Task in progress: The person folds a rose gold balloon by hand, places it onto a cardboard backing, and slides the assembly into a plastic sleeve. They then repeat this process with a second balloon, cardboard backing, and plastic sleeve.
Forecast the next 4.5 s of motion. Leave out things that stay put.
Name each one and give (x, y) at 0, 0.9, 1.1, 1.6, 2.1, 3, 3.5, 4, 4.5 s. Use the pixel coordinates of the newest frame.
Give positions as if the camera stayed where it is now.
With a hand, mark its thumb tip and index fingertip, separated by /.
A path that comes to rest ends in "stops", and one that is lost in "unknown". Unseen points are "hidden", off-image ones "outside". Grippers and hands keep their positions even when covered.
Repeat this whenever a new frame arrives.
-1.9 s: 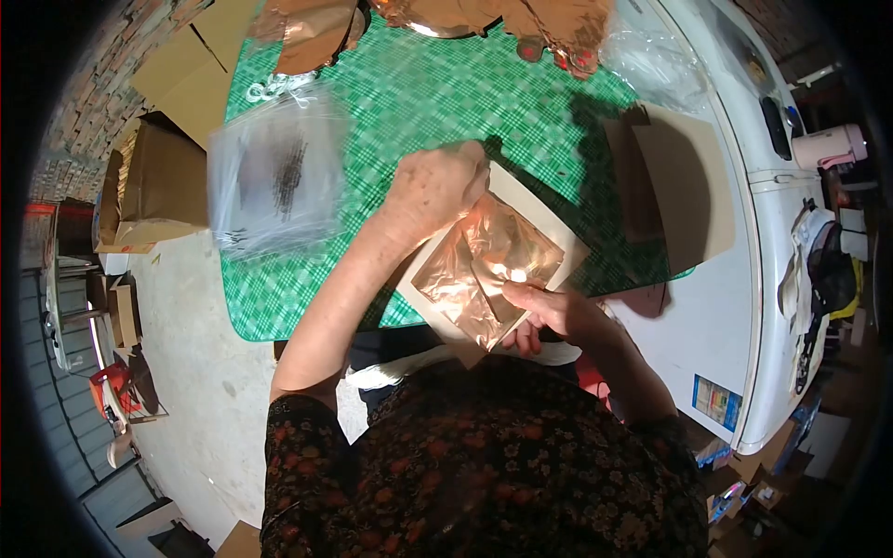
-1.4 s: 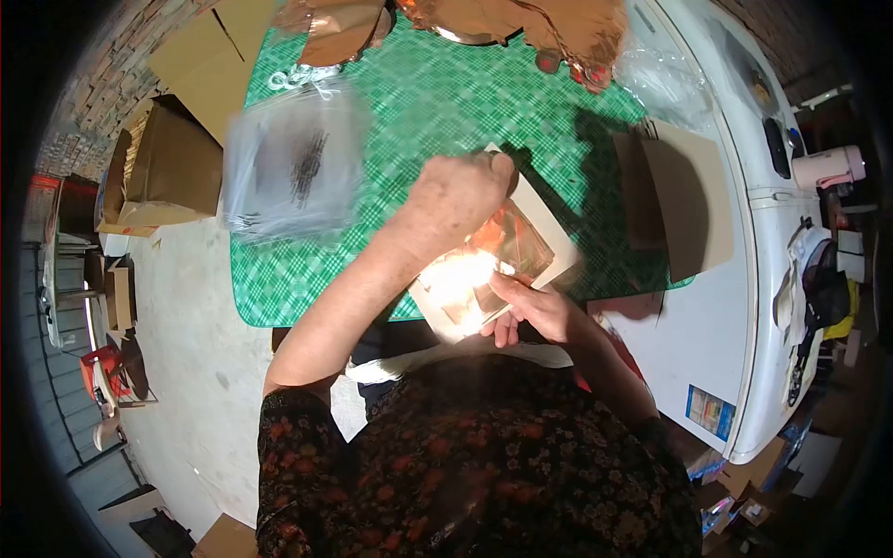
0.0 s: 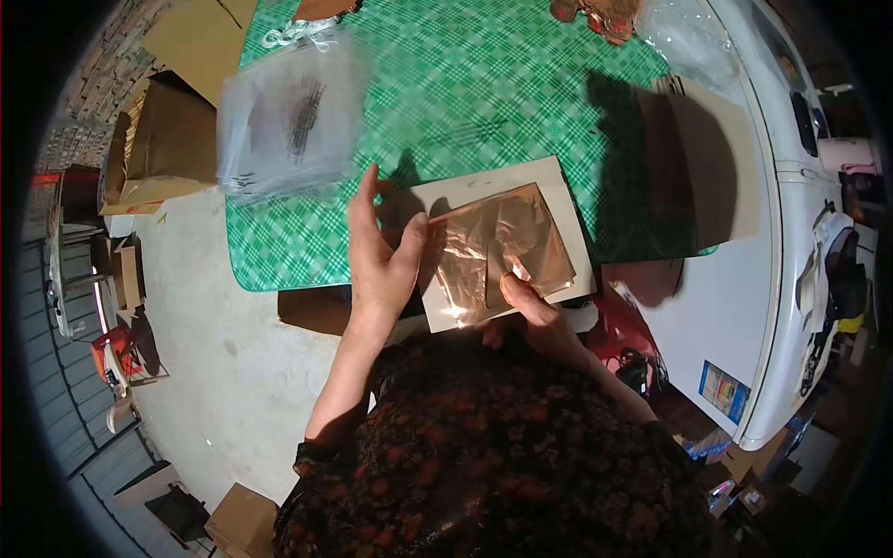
folded rose gold foil balloon: (497, 251) (499, 256) (501, 256) (507, 259) (503, 230) (513, 202) (488, 223) (490, 291) (490, 309)
beige cardboard backing: (497, 240) (501, 240) (503, 240) (509, 239) (510, 214) (517, 190) (493, 212) (492, 282) (490, 302)
clear plastic sleeve with printed warning: (453, 91) (462, 95) (462, 100) (465, 114) (478, 95) (503, 75) (468, 183) stops
left hand: (418, 218)/(379, 170) (458, 222)/(462, 186) (455, 221)/(458, 195) (461, 235)/(459, 227) (458, 207)/(461, 191) (458, 172)/(460, 150) (435, 199)/(438, 182) (443, 272)/(445, 254) (423, 306)/(431, 271)
right hand: (508, 282)/(481, 295) (508, 282)/(481, 300) (509, 280)/(480, 301) (513, 276)/(481, 299) (502, 272)/(478, 264) (509, 236)/(480, 241) (497, 260)/(472, 252) (596, 284)/(571, 287) (563, 287)/(555, 297)

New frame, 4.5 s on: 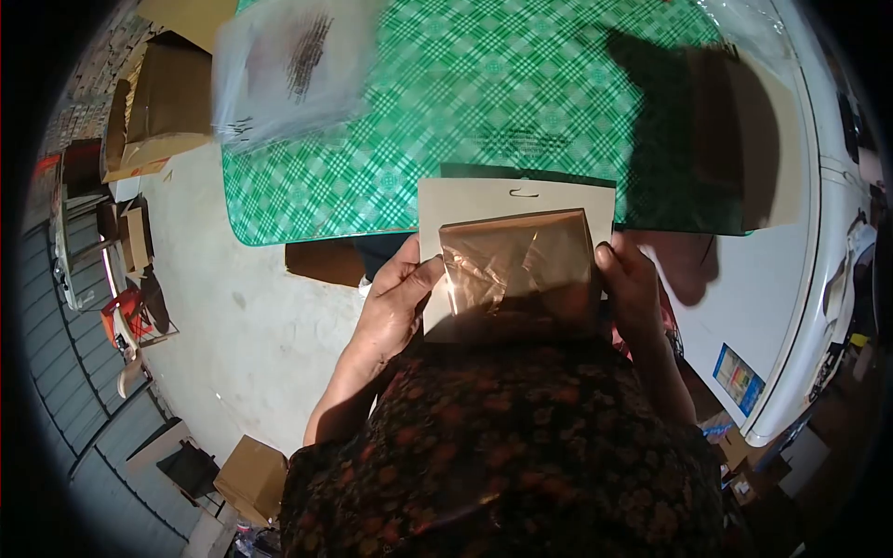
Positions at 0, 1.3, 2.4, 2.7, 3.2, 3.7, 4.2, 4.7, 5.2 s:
folded rose gold foil balloon: (516, 269) (505, 255) (504, 213) (507, 183) (505, 159) (497, 182) (492, 161) (504, 109) (509, 95)
beige cardboard backing: (516, 261) (503, 242) (499, 195) (505, 167) (504, 143) (491, 168) (489, 153) (499, 102) (506, 91)
clear plastic sleeve with printed warning: (511, 114) (511, 114) (494, 116) (507, 96) (505, 72) (488, 113) (487, 122) (498, 91) (508, 84)
left hand: (441, 263)/(451, 222) (426, 285)/(431, 280) (417, 256)/(429, 271) (420, 240)/(434, 249) (416, 212)/(425, 190) (419, 236)/(433, 250) (425, 234)/(435, 229) (425, 190)/(440, 220) (497, 177)/(518, 131)
right hand: (598, 251)/(587, 260) (582, 261)/(576, 279) (589, 247)/(577, 267) (586, 237)/(574, 256) (595, 217)/(575, 239) (580, 235)/(576, 221) (571, 228)/(575, 199) (601, 186)/(625, 162) (510, 235)/(523, 199)

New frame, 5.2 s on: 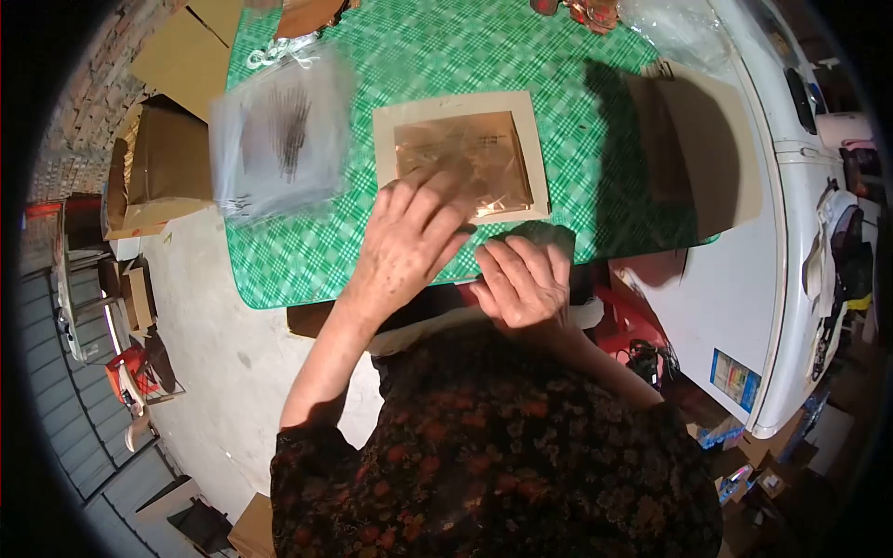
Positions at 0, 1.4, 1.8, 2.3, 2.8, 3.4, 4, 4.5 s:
folded rose gold foil balloon: (463, 162) (461, 160) (465, 167) (470, 194) (477, 202) (481, 239) (447, 230) (443, 208)
beige cardboard backing: (460, 159) (460, 155) (464, 159) (467, 185) (473, 195) (481, 235) (443, 224) (439, 201)
clear plastic sleeve with printed warning: (460, 153) (460, 150) (464, 156) (467, 183) (473, 195) (481, 235) (441, 227) (438, 205)
left hand: (460, 236)/(471, 195) (479, 226)/(513, 186) (495, 237)/(520, 197) (496, 246)/(520, 211) (474, 200)/(466, 136) (400, 212)/(383, 196) (417, 305)/(425, 303) (415, 287)/(428, 287)
right hand: (480, 284)/(485, 252) (482, 283)/(472, 252) (507, 282)/(494, 256) (520, 274)/(516, 262) (523, 274)/(520, 271) (538, 298)/(535, 294) (507, 292)/(499, 280) (468, 298)/(456, 276)

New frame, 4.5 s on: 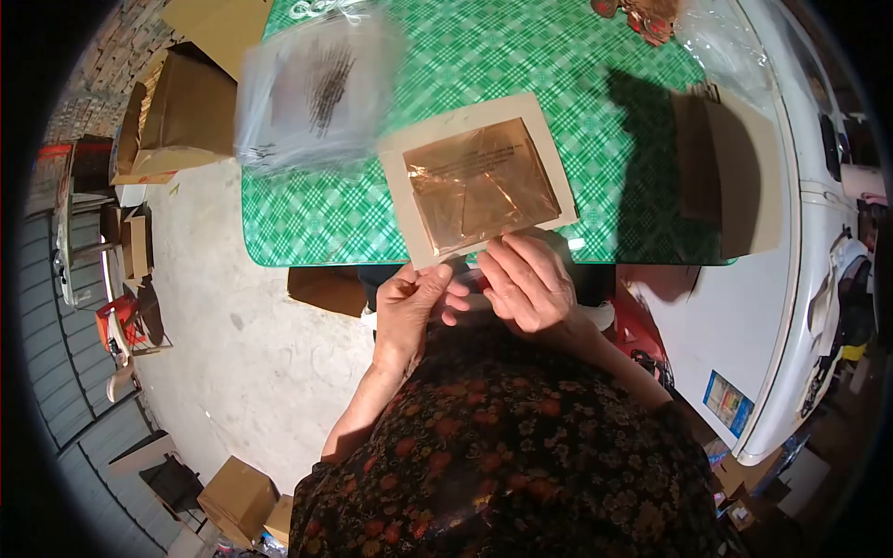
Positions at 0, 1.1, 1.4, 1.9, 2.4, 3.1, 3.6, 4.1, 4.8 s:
folded rose gold foil balloon: (480, 186) (469, 174) (475, 171) (474, 172) (476, 172) (491, 171) stops
left hand: (440, 263)/(452, 265) (429, 259)/(445, 279) (428, 255)/(449, 283) (450, 262)/(470, 278) (455, 262)/(479, 278) (416, 224)/(407, 217) (523, 186)/(535, 145) (535, 249)/(543, 155) unknown
right hand: (494, 282)/(487, 257) (472, 294)/(477, 234) (518, 300)/(517, 274) (731, 61)/(729, 62) (748, 61)/(746, 60) (592, 275)/(609, 294) (578, 264)/(599, 286) (581, 263)/(599, 284) (581, 275)/(599, 295)

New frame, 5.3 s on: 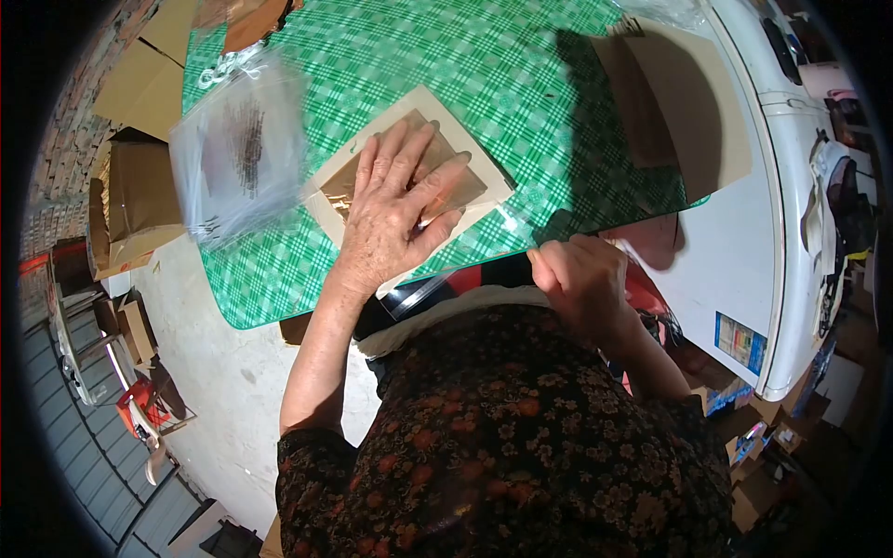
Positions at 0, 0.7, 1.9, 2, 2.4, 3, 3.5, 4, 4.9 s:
folded rose gold foil balloon: (405, 186) (401, 187) (394, 186) (394, 188) (389, 189) (386, 193) (393, 191) (411, 176) (405, 160)
beige cardboard backing: (406, 186) (402, 187) (394, 186) (395, 188) (388, 191) (384, 196) (389, 195) (407, 179) (408, 162)
clear plastic sleeve with printed warning: (409, 188) (404, 189) (397, 189) (397, 191) (392, 193) (388, 198) (392, 197) (410, 181) (411, 164)
left hand: (455, 215)/(464, 162) (457, 205)/(460, 159) (425, 191)/(439, 155) (425, 191)/(439, 155) (423, 190)/(435, 150) (360, 169)/(351, 116) (422, 189)/(400, 124) (440, 189)/(428, 117) (492, 173)/(501, 109)
right hand: (533, 256)/(557, 275) (497, 202)/(520, 220) (499, 190)/(486, 174) (497, 187)/(481, 167) (501, 201)/(468, 168) (442, 279)/(427, 188) (432, 280)/(424, 204) (514, 271)/(517, 214) (500, 253)/(505, 188)

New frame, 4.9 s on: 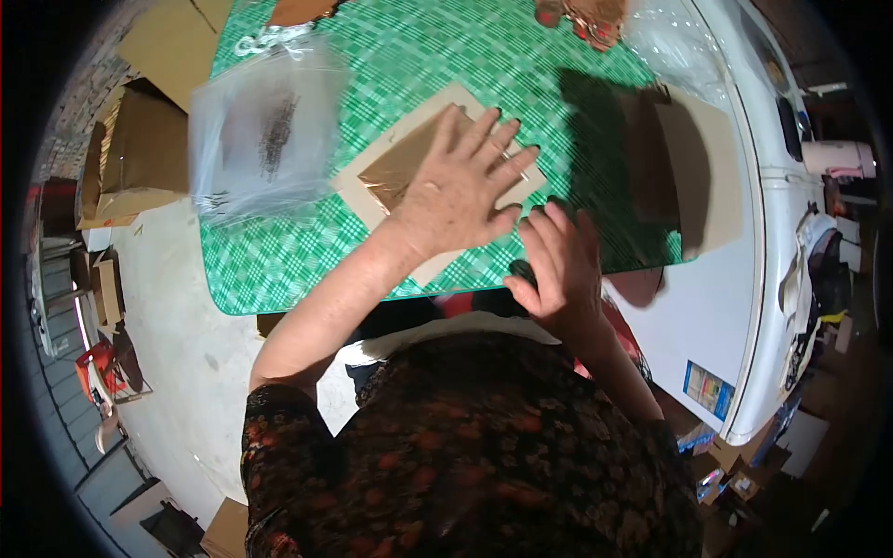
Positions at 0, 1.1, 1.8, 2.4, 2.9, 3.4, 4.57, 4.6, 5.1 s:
folded rose gold foil balloon: (435, 177) (452, 172) (459, 170) (459, 171) (454, 172) (458, 175) (439, 206) stops
beige cardboard backing: (438, 180) (456, 177) (463, 174) (461, 174) (458, 176) (458, 175) (438, 208) stops
clear plastic sleeve with printed warning: (440, 183) (456, 180) (463, 177) (462, 177) (458, 178) (458, 178) (438, 208) stops
left hand: (514, 207)/(536, 148) (507, 220)/(557, 184) (498, 220)/(556, 194) (496, 222)/(554, 197) (497, 226)/(560, 201) (420, 309)/(443, 264) (389, 274)/(389, 262) (388, 273)/(389, 261) (377, 275)/(385, 235)
right hand: (507, 282)/(526, 223) (556, 252)/(558, 224) (571, 265)/(568, 248) (550, 277)/(552, 273) (594, 385)/(594, 375) (563, 308)/(575, 247) (529, 253)/(535, 253) stops

